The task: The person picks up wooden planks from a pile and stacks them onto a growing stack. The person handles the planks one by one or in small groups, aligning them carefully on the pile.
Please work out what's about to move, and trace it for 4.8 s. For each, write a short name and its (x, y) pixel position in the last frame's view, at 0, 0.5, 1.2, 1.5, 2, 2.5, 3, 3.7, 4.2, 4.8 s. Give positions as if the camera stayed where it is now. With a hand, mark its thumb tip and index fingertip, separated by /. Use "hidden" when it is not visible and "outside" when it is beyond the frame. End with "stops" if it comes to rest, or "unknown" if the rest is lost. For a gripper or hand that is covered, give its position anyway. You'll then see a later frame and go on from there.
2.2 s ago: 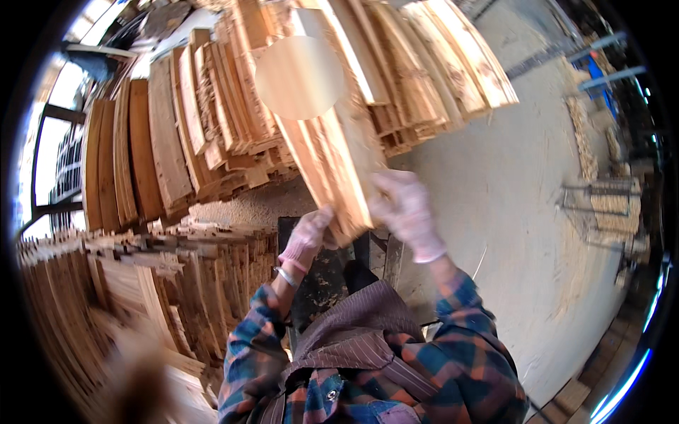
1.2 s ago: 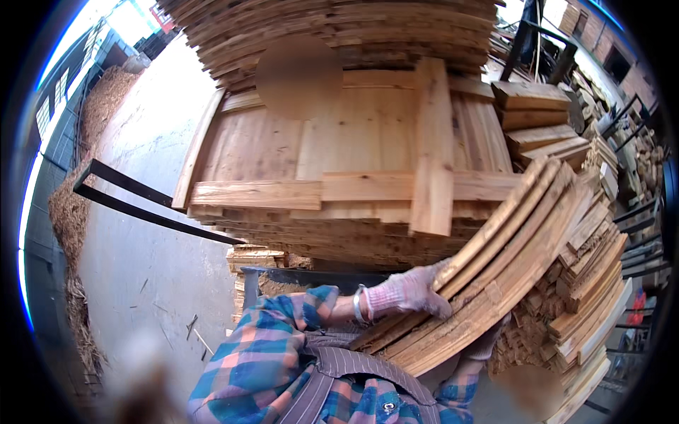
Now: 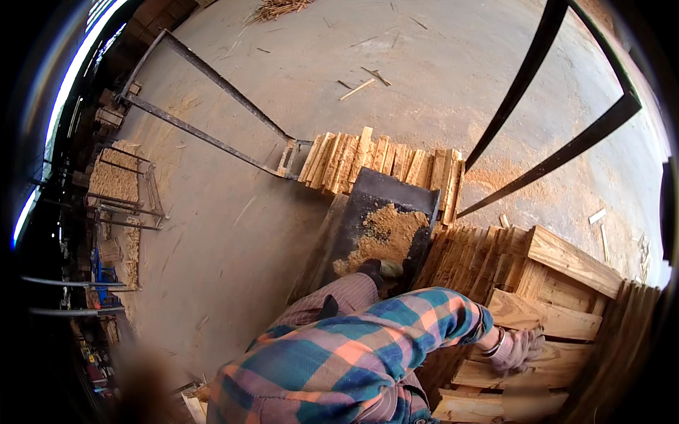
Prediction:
bundle of wooden planks: (525, 355) (536, 321) (551, 294) (560, 286) (571, 271) (540, 299) (544, 306) (538, 300) (555, 315) (555, 315)
pale wooden plank: hidden (510, 399) (538, 362) (547, 357) (549, 363) (511, 402) (512, 395) (511, 409) stops
narrow wooden plank: outside outside outside outside outside outside outside outside outside (439, 316)
narrow wooden plank: hidden hidden hidden hidden hidden hidden hidden outside outside (482, 374)
left hand: (518, 369)/(531, 359) (584, 257)/(594, 223) (570, 241)/(580, 218) (572, 220)/(578, 213) (584, 236)/(581, 222) (569, 238)/(567, 219) (571, 225)/(561, 215) (570, 228)/(563, 217) (552, 313)/(572, 297) (480, 305)/(474, 295)
right hand: (518, 394)/(516, 394) (500, 406)/(501, 399) (535, 365)/(528, 357) (552, 342)/(553, 357) (551, 356)/(551, 373) (511, 383)/(516, 407) (512, 392)/(515, 403) (510, 411)/(513, 422) outside (417, 391)/(466, 376)

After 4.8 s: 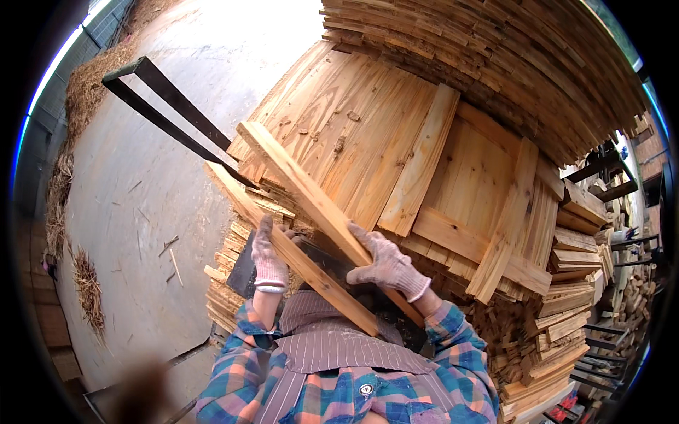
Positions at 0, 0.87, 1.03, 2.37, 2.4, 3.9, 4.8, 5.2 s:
narrow wooden plank: (289, 249) (299, 214) (304, 217) (332, 178) (337, 179) hidden hidden hidden
narrow wooden plank: (324, 212) (367, 76) (372, 72) (385, 74) stops
left hand: (274, 213)/(283, 214) (294, 211)/(288, 188) (293, 218)/(287, 199) (353, 157)/(343, 132) (357, 159)/(347, 135) (541, 346)/(552, 329) (545, 329)/(551, 318) (531, 332)/(534, 319)
right hand: (354, 276)/(358, 222) (402, 116)/(397, 86) (400, 99)/(395, 74) (435, 209)/(463, 180) (463, 217)/(494, 195) (518, 362)/(527, 366) (543, 333)/(538, 336) (526, 347)/(524, 342)

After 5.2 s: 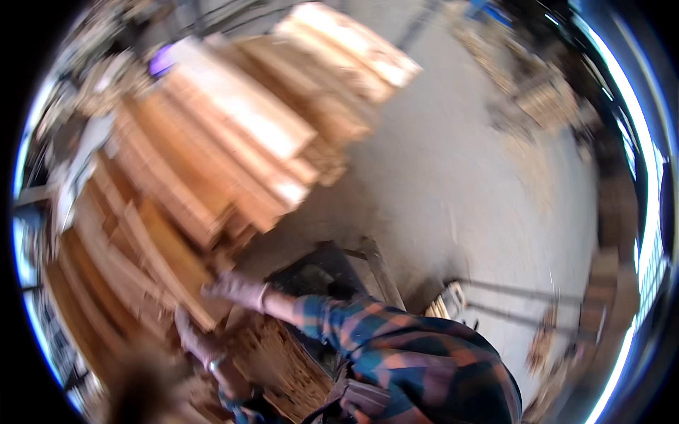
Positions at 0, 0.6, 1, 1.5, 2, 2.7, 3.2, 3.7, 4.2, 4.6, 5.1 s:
bundle of brown wooden planks: (164, 254) (224, 346) outside outside outside outside outside outside outside outside outside
yellowish wooden plank: hidden (228, 312) outside outside outside outside outside outside (157, 412) outside outside
left hand: (193, 308)/(179, 301) (237, 357)/(224, 332) outside outside outside outside outside outside outside outside outside
right hand: (208, 290)/(206, 288) (238, 316)/(237, 296) outside outside outside outside/(160, 423) outside outside outside/(139, 408) outside/(158, 421) (193, 418)/(171, 401)

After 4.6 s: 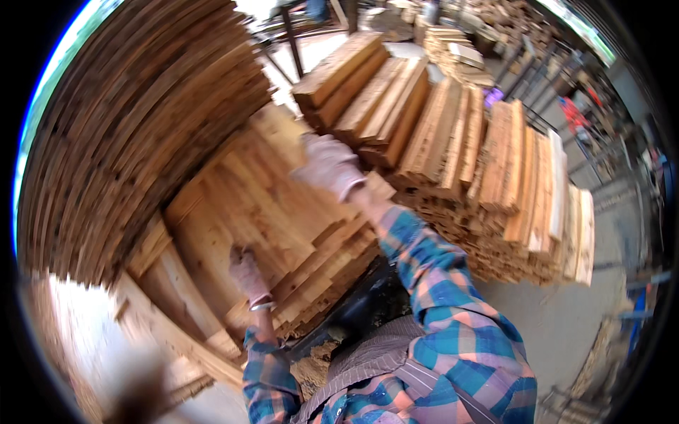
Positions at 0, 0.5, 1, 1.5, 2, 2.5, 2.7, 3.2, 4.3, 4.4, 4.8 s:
long thin wooden plank: (170, 334) (170, 334) (170, 334) (170, 334) (170, 334) (187, 322) (186, 326) (182, 336) (174, 326) stops
yellowish wooden plank: (297, 154) (291, 186) stops
knotty wooden plank: hidden (422, 102) (425, 97) (441, 143) (234, 253) (217, 269) (210, 274) stops
orange wooden plank: hidden (428, 110) (432, 99) (440, 141) (229, 251) (216, 264) (226, 246) (335, 144) (310, 171) (307, 172) (304, 187)
left hand: (252, 244)/(252, 239) (246, 233)/(235, 226) (391, 144)/(367, 126) (436, 206)/(422, 184) (190, 321)/(159, 320) (201, 317)/(172, 313) (201, 318)/(170, 315) (180, 329)/(160, 328) (249, 351)/(231, 308) (248, 346)/(224, 303) (248, 340)/(220, 301)
right hand: (309, 172)/(318, 151) (362, 197)/(366, 174) (441, 207)/(439, 194) (445, 165)/(436, 169) (239, 245)/(251, 241) (219, 273)/(224, 229) (235, 244)/(236, 211) (352, 147)/(345, 135) (314, 171)/(312, 152) (312, 172)/(311, 153) (307, 194)/(309, 163)

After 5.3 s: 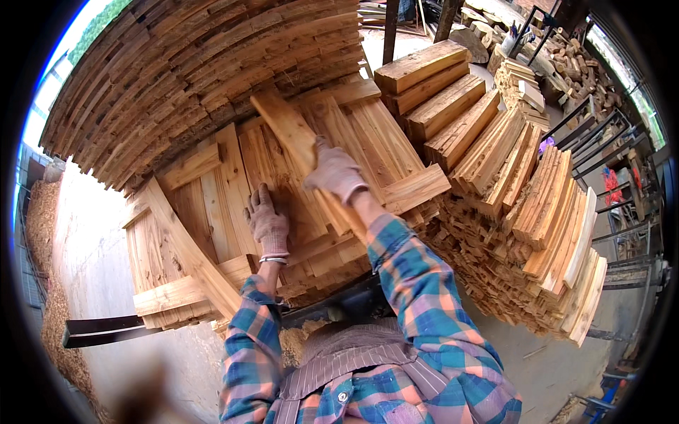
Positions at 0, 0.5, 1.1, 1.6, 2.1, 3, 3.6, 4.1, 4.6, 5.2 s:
long thin wooden plank: (186, 254) (186, 254) (186, 254) (186, 254) (186, 254) (186, 254) (186, 254) (186, 254) (186, 254) (281, 172)
bundle of brown wooden planks: (281, 185) (279, 182) (280, 175) (300, 172) stops
orange wooden plank: (313, 159) (372, 132) (382, 127) stops
bundle of rough-edged planks: hidden hidden hidden (546, 193) (546, 193) (550, 180) (516, 251) (404, 244) (149, 263) (156, 258)
reddish wooden plank: hidden hidden hidden hidden hidden hidden hidden hidden (169, 244) (182, 249)
left hand: (277, 203)/(260, 186) (285, 201)/(262, 185) (281, 204)/(261, 188) (288, 198)/(275, 182) (503, 245)/(499, 237) (537, 199)/(519, 184) (517, 269)/(504, 247) (413, 304)/(367, 249) (140, 259)/(151, 255) (171, 256)/(155, 254)
right hand: (313, 185)/(324, 144) (364, 143)/(378, 113) (382, 129)/(383, 122) (457, 234)/(467, 214) (520, 253)/(539, 237) (538, 209)/(533, 210) (526, 270)/(511, 267) (444, 272)/(417, 255) (176, 250)/(180, 226) (278, 175)/(277, 156)

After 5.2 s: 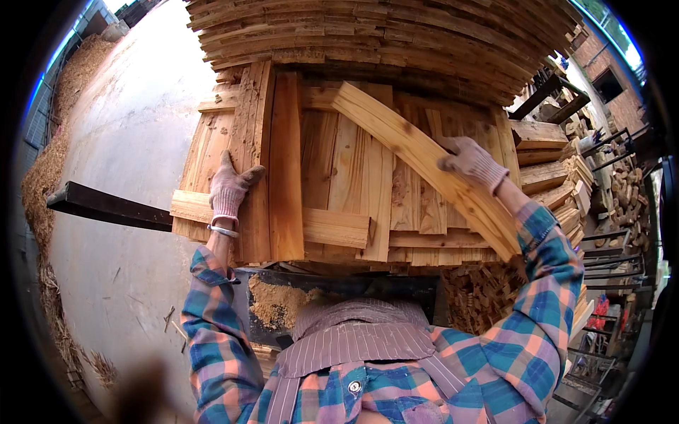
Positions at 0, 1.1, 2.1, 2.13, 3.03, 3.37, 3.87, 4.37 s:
long thin wooden plank: (435, 164) (429, 117) (473, 124) stops
bundle of rough-edged planks: (249, 159) (256, 160) (257, 160) (258, 159) (262, 156) (248, 165) (228, 165) (227, 156)
reddish wooden plank: (285, 167) (285, 167) (465, 229) (467, 231) (457, 234) stops
smooth orange wooden plank: hidden hidden hidden hidden (281, 158) (311, 166) (313, 171) (262, 158)
left hand: (264, 166)/(240, 153) (240, 180)/(239, 167) (256, 164)/(228, 149) (256, 163)/(228, 148) (268, 158)/(263, 155) (248, 159)/(249, 160) (221, 156)/(210, 146) (213, 139)/(212, 136)
right hand: (445, 169)/(443, 150) (374, 140)/(371, 119) (464, 248)/(457, 211) (465, 251)/(456, 214) (294, 157)/(287, 151) (320, 161)/(315, 155) (324, 167)/(324, 171) (268, 146)/(282, 151)

